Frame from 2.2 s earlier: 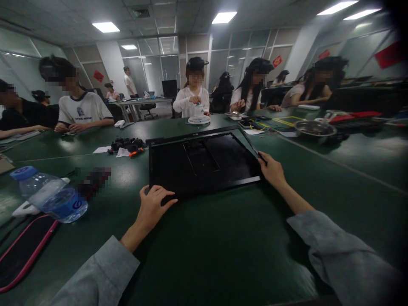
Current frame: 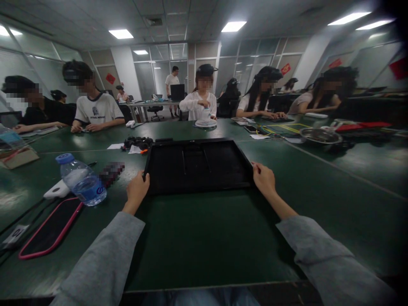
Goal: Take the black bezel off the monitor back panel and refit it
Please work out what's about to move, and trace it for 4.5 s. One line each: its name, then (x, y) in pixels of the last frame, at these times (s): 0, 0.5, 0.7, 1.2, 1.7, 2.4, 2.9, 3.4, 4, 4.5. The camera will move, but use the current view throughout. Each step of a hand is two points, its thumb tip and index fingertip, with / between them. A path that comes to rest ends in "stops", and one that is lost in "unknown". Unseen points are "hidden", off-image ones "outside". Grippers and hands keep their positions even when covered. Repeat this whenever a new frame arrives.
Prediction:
black monitor bezel: (198, 165) (197, 164) (198, 164) (197, 164) (197, 164) (199, 164) (196, 168) (198, 172) (245, 158) (316, 162)
black monitor back panel: (198, 166) (197, 164) (198, 165) (197, 165) (197, 164) (199, 165) (196, 169) (198, 173) (245, 158) (316, 159)
left hand: (148, 174)/(144, 172) (165, 178)/(163, 166) unknown
right hand: (254, 166)/(251, 163) (234, 169)/(239, 152) (230, 173)/(228, 165) (231, 173)/(228, 165) (231, 174)/(228, 166) (255, 165)/(252, 159) (248, 174)/(249, 167) (245, 170)/(244, 162) (288, 175)/(301, 169) (334, 186)/(380, 181)

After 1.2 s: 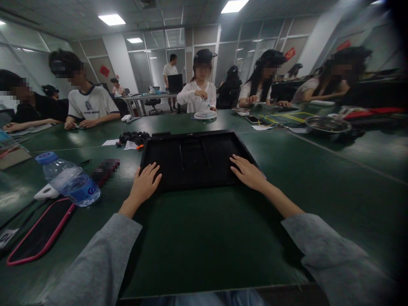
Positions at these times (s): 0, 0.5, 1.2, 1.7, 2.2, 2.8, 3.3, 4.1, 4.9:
black monitor bezel: (195, 159) (195, 159) (197, 159) (195, 163) (196, 168) (247, 151) (325, 153) (254, 134) (195, 157)
black monitor back panel: (195, 160) (195, 159) (197, 160) (195, 164) (196, 168) (247, 151) (325, 150) (321, 154) (321, 154)
left hand: (159, 176)/(161, 166) (160, 175)/(161, 167) (145, 170)/(148, 163) (139, 165)/(140, 173) (136, 166)/(135, 176) (136, 168)/(141, 171) (137, 169)/(142, 172) (140, 169)/(144, 172) (146, 170)/(146, 166)
right hand: (232, 168)/(228, 159) (232, 168)/(228, 160) (258, 158)/(254, 152) (249, 167)/(251, 161) (247, 164)/(246, 155) (293, 167)/(308, 161) (344, 179)/(398, 172) (276, 154)/(293, 138) (253, 164)/(251, 158)

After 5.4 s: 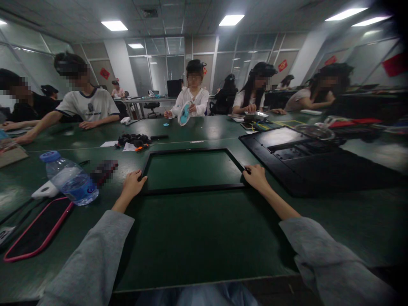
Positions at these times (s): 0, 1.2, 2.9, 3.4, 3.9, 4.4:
black monitor bezel: (194, 169) (194, 169) (193, 168) (195, 158) (185, 126) (198, 139)
black monitor back panel: (305, 159) (305, 159) hidden hidden hidden (192, 168)
left hand: (146, 176)/(145, 173) (144, 175)/(143, 172) (161, 191)/(158, 188) (159, 184)/(157, 181) (151, 172)/(150, 171) (154, 177)/(151, 174)

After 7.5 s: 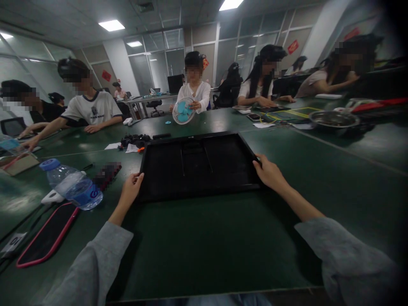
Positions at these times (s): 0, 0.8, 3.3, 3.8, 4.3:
black monitor bezel: (196, 165) (197, 162) (323, 152) (265, 129) (203, 154)
black monitor back panel: (196, 166) (196, 163) (324, 147) (310, 154) (310, 154)
left hand: (144, 173)/(141, 175) (145, 171)/(143, 173) (137, 171)/(142, 171) (140, 171)/(143, 171) (143, 171)/(142, 165)
right hand: (254, 161)/(253, 155) (252, 159)/(253, 152) (366, 164)/(389, 155) (295, 155)/(328, 134) (260, 156)/(270, 144)

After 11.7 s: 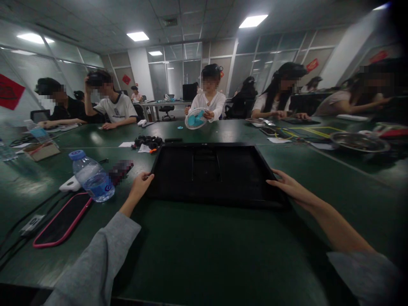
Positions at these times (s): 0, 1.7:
black monitor back panel: (210, 173) (372, 178)

